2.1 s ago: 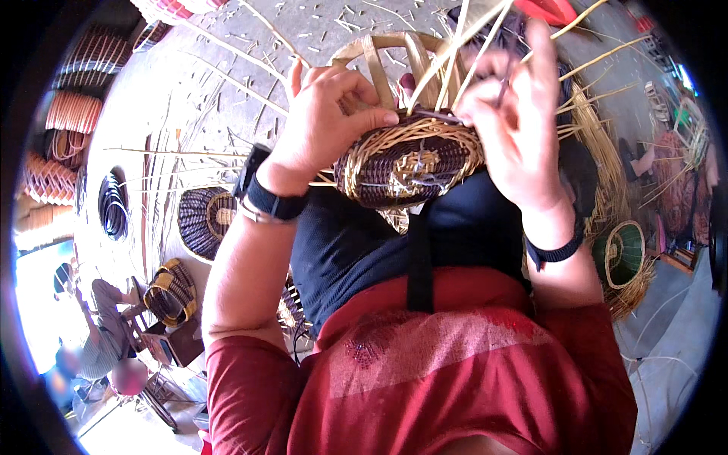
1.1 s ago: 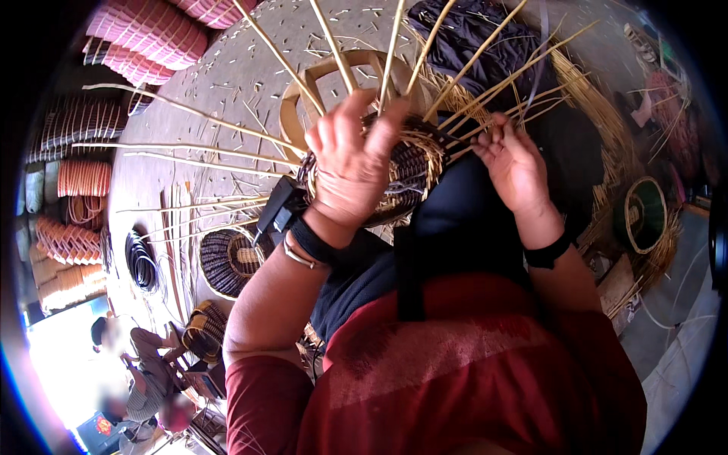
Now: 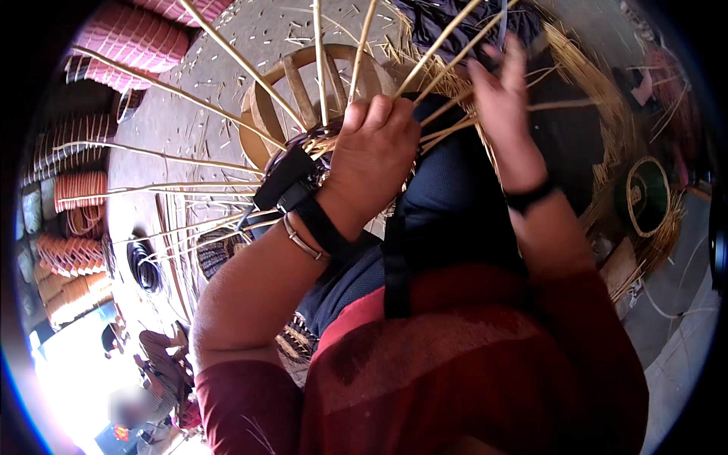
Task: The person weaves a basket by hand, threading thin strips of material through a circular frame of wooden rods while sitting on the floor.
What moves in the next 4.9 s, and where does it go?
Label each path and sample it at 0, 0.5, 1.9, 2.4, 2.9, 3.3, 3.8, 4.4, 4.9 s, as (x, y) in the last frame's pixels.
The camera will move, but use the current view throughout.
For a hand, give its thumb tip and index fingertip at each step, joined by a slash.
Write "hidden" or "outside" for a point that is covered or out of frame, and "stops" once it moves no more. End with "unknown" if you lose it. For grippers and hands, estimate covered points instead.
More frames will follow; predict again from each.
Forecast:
unfinished wicker basket on wooden frame: (339, 154) (342, 155) (350, 182) (327, 189) (324, 197) (305, 204) (331, 184) (334, 184) (339, 182)
dark purple weaving strip: (502, 34) (490, 150) (288, 106) (296, 94) (297, 110) (301, 95) (288, 91) (313, 65) (321, 92)
left hand: (413, 151)/(419, 137) (402, 155)/(410, 133) (331, 200)/(314, 186) (334, 194)/(309, 175) (333, 199)/(302, 173) (293, 168)/(271, 147) (328, 174)/(301, 141) (333, 151)/(312, 141) (315, 135)/(280, 123)
right hand: (488, 74)/(520, 50) (582, 138)/(561, 142) (416, 146)/(416, 144) (327, 178)/(321, 143) (328, 129)/(331, 157) (328, 124)/(332, 151) (294, 107)/(301, 121) (364, 101)/(336, 95) (339, 107)/(309, 98)

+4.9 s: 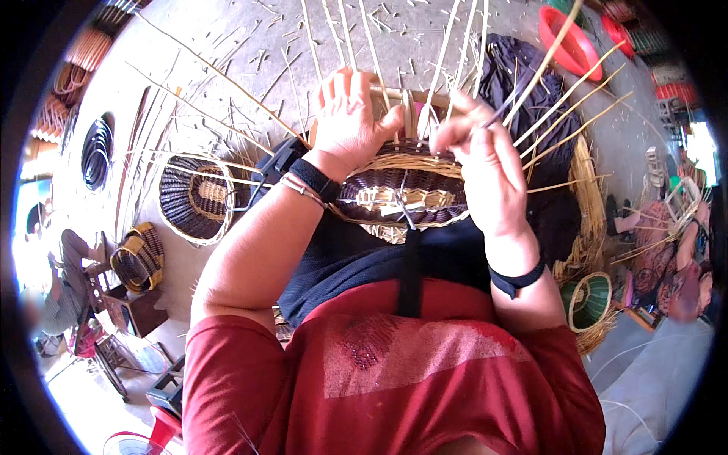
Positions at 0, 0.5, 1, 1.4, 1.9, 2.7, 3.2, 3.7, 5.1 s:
unfinished wicker basket on wooden frame: (400, 171) (408, 165) (414, 163) (422, 166) (417, 162) (424, 167) (416, 160) (407, 158) (374, 104)
dark purple weaving strip: (500, 108) (517, 92) (414, 35) (536, 145) (562, 115) (558, 171) (566, 163) (556, 162) (491, 100)
left hand: (405, 119)/(377, 86) (402, 122)/(419, 117) (448, 177)/(431, 129) (447, 171)/(458, 127) (458, 186)/(471, 151) (479, 194)/(506, 180) (479, 201)/(497, 187) (475, 197)/(489, 186) (412, 119)/(445, 89)
right hand: (513, 133)/(478, 101) (501, 131)/(482, 131) (430, 65)/(423, 41) (531, 167)/(519, 149) (538, 141)/(567, 120) (538, 209)/(531, 198) (547, 181)/(553, 180) (536, 170)/(557, 166) (528, 125)/(545, 84)

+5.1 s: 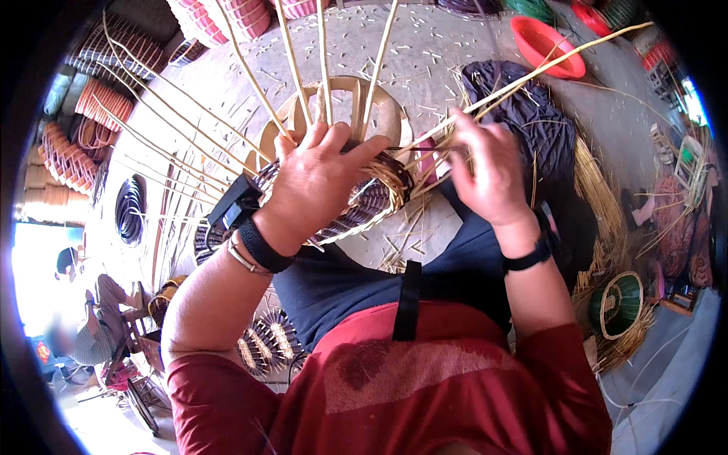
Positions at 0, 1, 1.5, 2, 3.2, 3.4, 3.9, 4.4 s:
unfinished wicker basket on wooden frame: (336, 176) (314, 25) (406, 198) (404, 208) (406, 208) (413, 210) (413, 207) (420, 209)
dark purple weaving strip: (432, 148) hidden (462, 88) (439, 163) (551, 184) (553, 162) (535, 128) (578, 208)
left hand: (370, 181)/(390, 150) (271, 46)/outside (401, 212)/(397, 187) (392, 217)/(383, 189) (433, 184)/(428, 175) (437, 210)/(429, 188) (432, 204)/(415, 186) (435, 173)/(416, 157)
right hand: (478, 159)/(473, 117) (381, 44)/outside (461, 223)/(468, 195) (461, 221)/(464, 194) (530, 253)/(506, 259) (547, 206)/(530, 200) (517, 146)/(565, 111) (572, 244)/(554, 236)

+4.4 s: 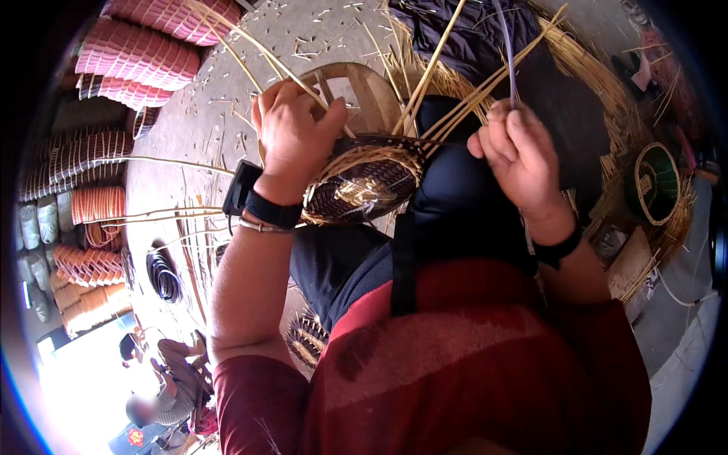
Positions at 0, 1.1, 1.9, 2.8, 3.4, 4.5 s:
unfinished wicker basket on wooden frame: (358, 162) (357, 158) (314, 172) (224, 76) (354, 153) (341, 191)
dark purple weaving strip: (511, 74) (444, 27) hidden hidden hidden hidden
left hand: (353, 120)/(331, 115) (397, 168)/(409, 128) (387, 160)/(392, 144) (201, 128)/(146, 127) (339, 185)/(313, 175) (344, 206)/(314, 192)
right hand: (530, 121)/(497, 120) (429, 56)/(433, 30) (582, 215)/(589, 209) (327, 26)/outside (421, 128)/(436, 98) (290, 189)/(287, 179)

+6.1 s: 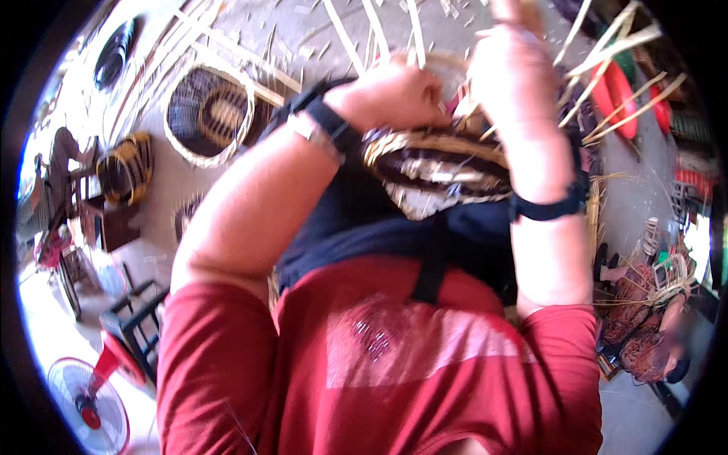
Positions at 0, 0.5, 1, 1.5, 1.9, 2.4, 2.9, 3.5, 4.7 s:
unfinished wicker basket on wooden frame: (438, 148) (450, 150) (462, 146) (466, 145) (461, 146) (475, 145) (484, 146) (483, 144) (493, 148)
dark purple weaving strip: (518, 34) (549, 111) (706, 183) (635, 127) (621, 125) (633, 118) (666, 157) (604, 74) (592, 98)
left hand: (455, 126)/(435, 111) (460, 134)/(440, 118) (459, 130)/(442, 115) (454, 131)/(434, 119) (455, 130)/(439, 111) (495, 120)/(490, 109) (495, 144)/(490, 122) (501, 146)/(482, 119) (511, 182)/(545, 164)
right hand: (526, 72)/(500, 14) (602, 55)/(573, 36) unknown

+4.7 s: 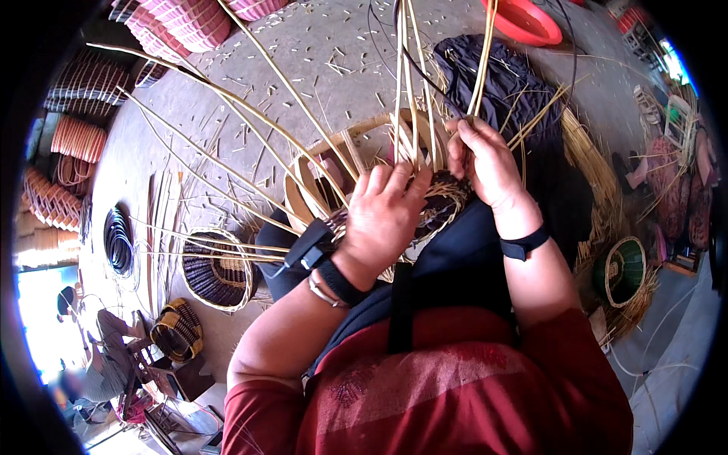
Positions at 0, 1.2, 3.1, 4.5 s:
unfinished wicker basket on wooden frame: (387, 205) (390, 191) (413, 179) (400, 217)
dark purple weaving strip: (432, 82) (549, 52) (525, 222) (459, 138)
left hand: (426, 215)/(437, 180) (431, 217)/(442, 178) (452, 198)/(470, 170) (382, 242)/(357, 220)
right hand: (475, 131)/(457, 137) (610, 22)/(585, 4) (591, 228)/(587, 233) (466, 210)/(471, 175)

